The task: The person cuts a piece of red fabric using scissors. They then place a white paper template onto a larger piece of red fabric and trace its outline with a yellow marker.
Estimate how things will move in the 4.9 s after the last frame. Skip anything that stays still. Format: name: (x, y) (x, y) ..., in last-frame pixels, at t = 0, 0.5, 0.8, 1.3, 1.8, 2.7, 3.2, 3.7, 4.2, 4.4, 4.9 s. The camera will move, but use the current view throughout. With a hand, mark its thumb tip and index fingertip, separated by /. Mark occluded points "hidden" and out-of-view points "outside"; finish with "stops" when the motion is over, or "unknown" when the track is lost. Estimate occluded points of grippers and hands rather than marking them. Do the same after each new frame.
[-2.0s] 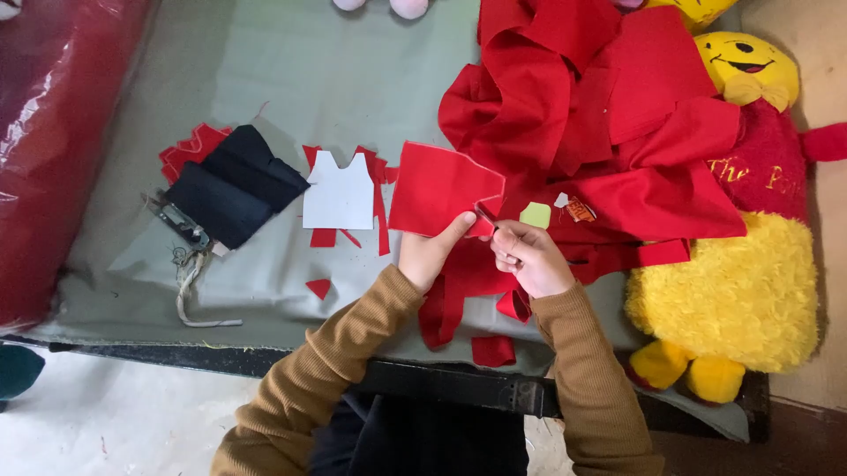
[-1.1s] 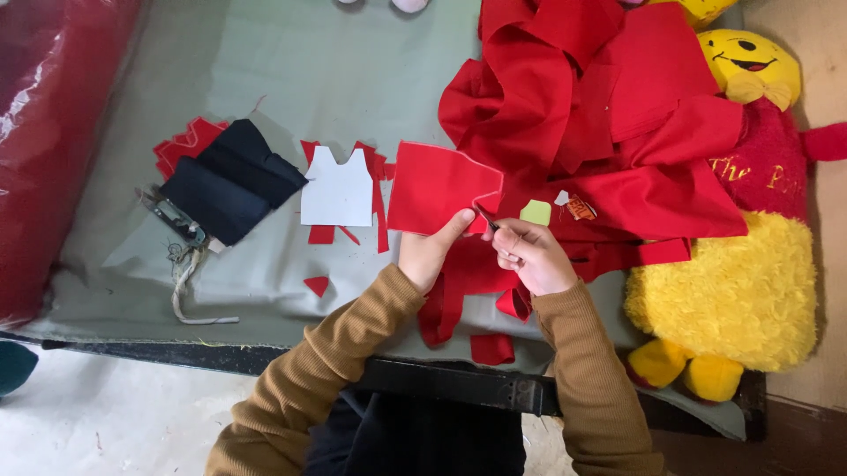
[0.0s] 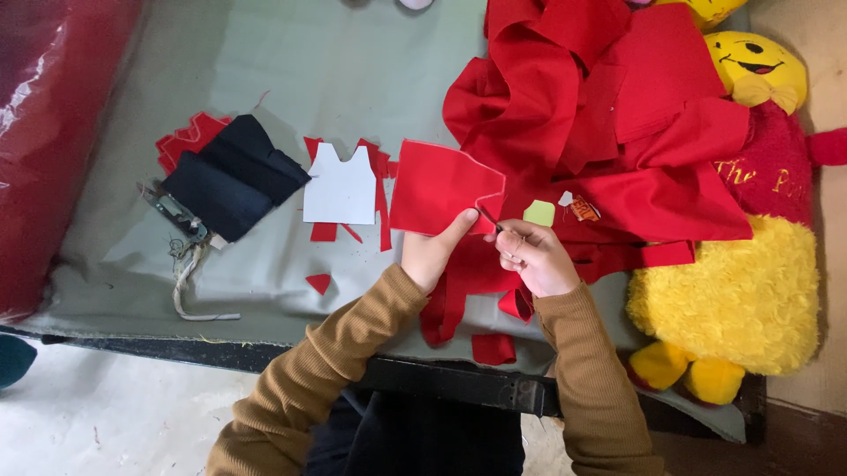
red vest-shaped fabric piece: (443, 189) (441, 192) (453, 188) (484, 204) (474, 214) (464, 216) (464, 215) (465, 226) (462, 239) stops
black thread snips: (495, 222) (504, 221) (511, 213) (537, 198) (522, 208) (510, 232) (507, 232) (500, 229) (499, 234) stops
left hand: (480, 217)/(453, 198) (410, 176)/(431, 168) (454, 195)/(441, 183) (412, 173)/(447, 157) (474, 230)/(470, 210) (473, 213)/(470, 200) (474, 215)/(466, 211) (473, 224)/(456, 192) (472, 232)/(454, 199) stops
right hand: (498, 236)/(490, 236) (507, 230)/(497, 235) (512, 218)/(507, 227) (530, 217)/(527, 208) (515, 224)/(512, 209) (498, 239)/(499, 226) (496, 236)/(494, 227) (499, 240)/(494, 241) (502, 243)/(503, 251) (504, 243)/(507, 254) (498, 241)/(515, 257)

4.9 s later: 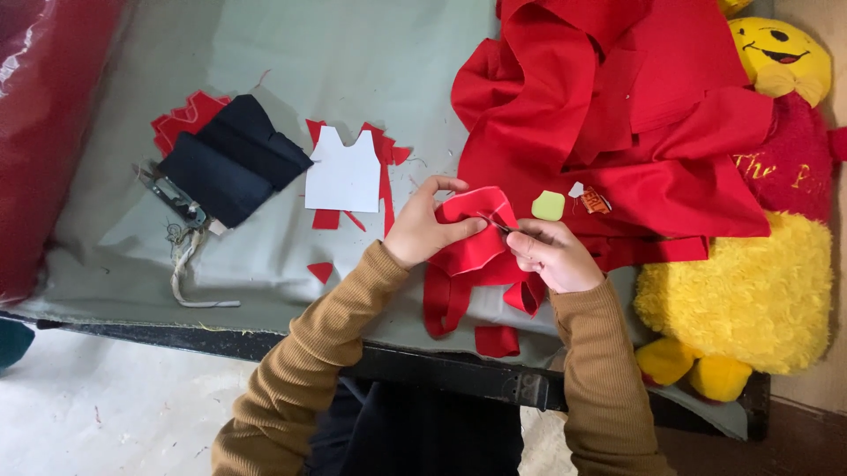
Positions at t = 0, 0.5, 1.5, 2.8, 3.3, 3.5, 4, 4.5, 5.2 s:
black thread snips: (504, 229) (503, 226) (502, 219) (500, 215) (497, 212) (496, 207) (499, 218) (498, 213) (499, 205)
left hand: (481, 225)/(464, 186) (480, 223)/(462, 182) (491, 217)/(484, 212) (489, 217)/(481, 217) (489, 215)/(482, 216) (494, 220)/(484, 216) (489, 234)/(482, 218) (489, 213)/(482, 214) (496, 206)/(485, 215)
right hand: (505, 234)/(522, 251) (506, 233)/(501, 241) (507, 225)/(494, 228) stops

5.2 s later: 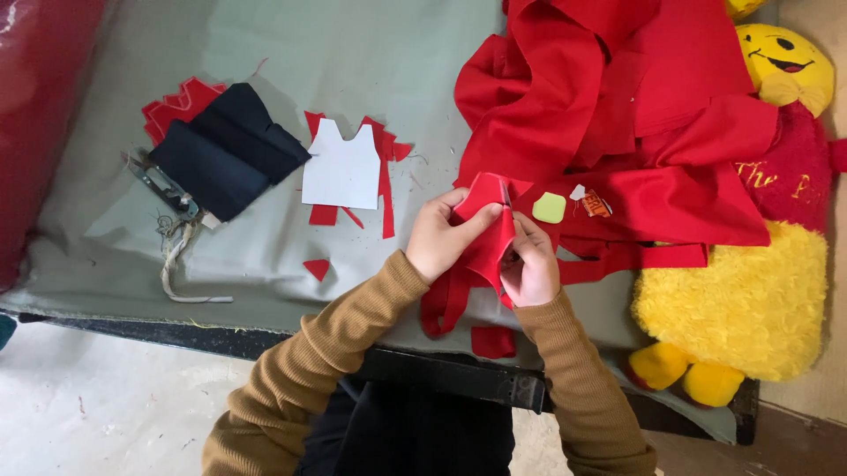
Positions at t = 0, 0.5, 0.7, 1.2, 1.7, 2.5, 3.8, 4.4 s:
left hand: (505, 205)/(493, 214) (498, 195)/(492, 198) (499, 199)/(494, 201) (499, 195)/(497, 198) (499, 200)/(498, 203) (499, 203)/(499, 205) (499, 195)/(497, 197) (497, 198)/(497, 198)

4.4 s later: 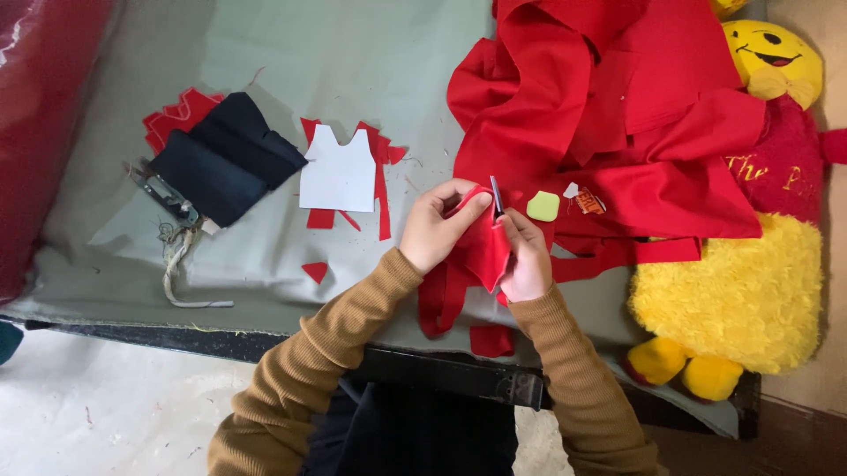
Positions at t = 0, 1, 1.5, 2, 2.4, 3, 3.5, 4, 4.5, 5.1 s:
red vest-shaped fabric piece: (482, 241) (467, 217) (478, 212) (479, 225) (483, 219) (479, 197) (477, 189) (341, 128) (182, 133) (204, 142)
black thread snips: (498, 204) (533, 198) (528, 214) (534, 215) (522, 211) (538, 201) (538, 193) (569, 194) (598, 188) (614, 181)
white paper vest template: (337, 173) (337, 173) (337, 173) (337, 173) (337, 173) (337, 173) (337, 173) (337, 173) (337, 173) (330, 156)
left hand: (488, 198)/(489, 199) (460, 172)/(466, 172) (453, 166)/(459, 164) (491, 206)/(487, 180) (492, 200)/(489, 182) (435, 141)/(430, 123) (480, 186)/(475, 165) (301, 96)/(306, 99) (284, 124)/(240, 99) (364, 171)/(295, 97)
right hand: (504, 217)/(493, 229) (534, 209)/(537, 231) (526, 222)/(529, 242) (528, 228)/(517, 234) (520, 227)/(514, 242) (543, 210)/(534, 219) (547, 202)/(533, 187) (565, 194)/(549, 181) (569, 197)/(580, 173) (595, 200)/(617, 181)

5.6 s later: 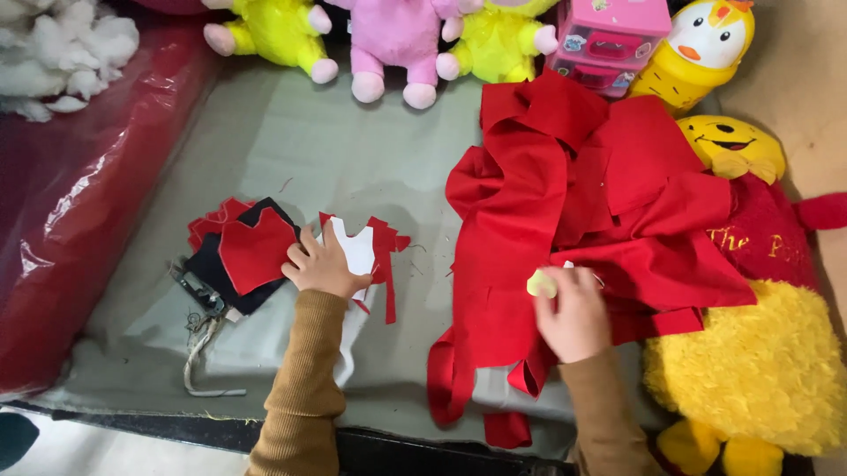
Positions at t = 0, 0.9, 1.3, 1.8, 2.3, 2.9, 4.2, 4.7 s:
black thread snips: (590, 273) (583, 322) stops
white paper vest template: (353, 251) (455, 303) (473, 325) (486, 319) (473, 322) (476, 320) (482, 308) (481, 308)
yellow tailor's chalk: (541, 283) (562, 290) hidden hidden hidden hidden hidden (534, 329)
left hand: (371, 281)/(327, 223) (445, 265)/(443, 274) (462, 270)/(463, 289) (471, 284)/(459, 278) (460, 280)/(452, 267) (464, 278)/(464, 275) (465, 324)/(468, 286) (461, 340)/(470, 285)
right hand: (540, 292)/(544, 276) (568, 280)/(555, 270) (504, 295)/(493, 289) (526, 238)/(542, 241) (551, 217)/(571, 209) (505, 228)/(508, 215) (509, 313)/(500, 290) (498, 343)/(500, 288)

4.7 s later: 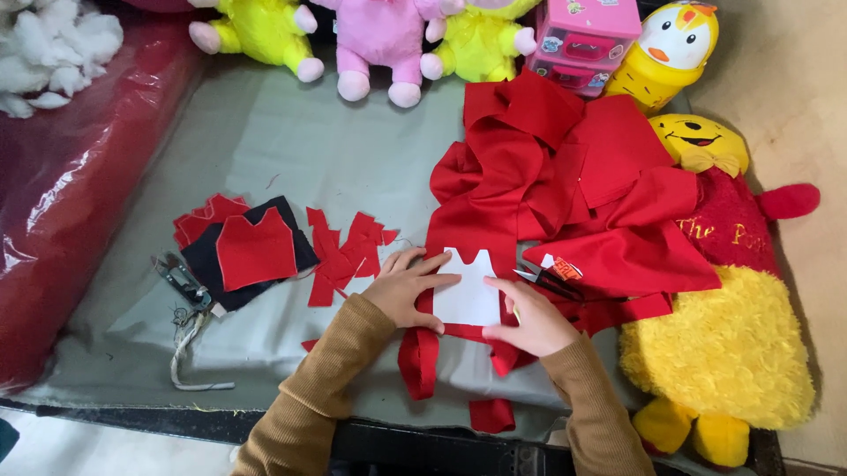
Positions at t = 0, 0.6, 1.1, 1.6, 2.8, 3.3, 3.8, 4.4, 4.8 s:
white paper vest template: (466, 290) (463, 285) (469, 272) (476, 226) (471, 230) (460, 216) (473, 241) (458, 270) (474, 269)
left hand: (448, 332)/(456, 280) (457, 291)/(417, 273) (449, 282)/(439, 265) (449, 253)/(454, 238) (441, 266)/(462, 248) (444, 249)/(448, 242) (455, 268)/(454, 259) (438, 290)/(438, 274) (449, 291)/(434, 269)
right hand: (484, 335)/(485, 282) (485, 281)/(515, 270) (489, 273)/(517, 264) (495, 339)/(490, 300) (503, 404)/(492, 449) (446, 376)/(455, 306) (513, 352)/(554, 363) (488, 275)/(504, 268) (523, 240)/(544, 226)

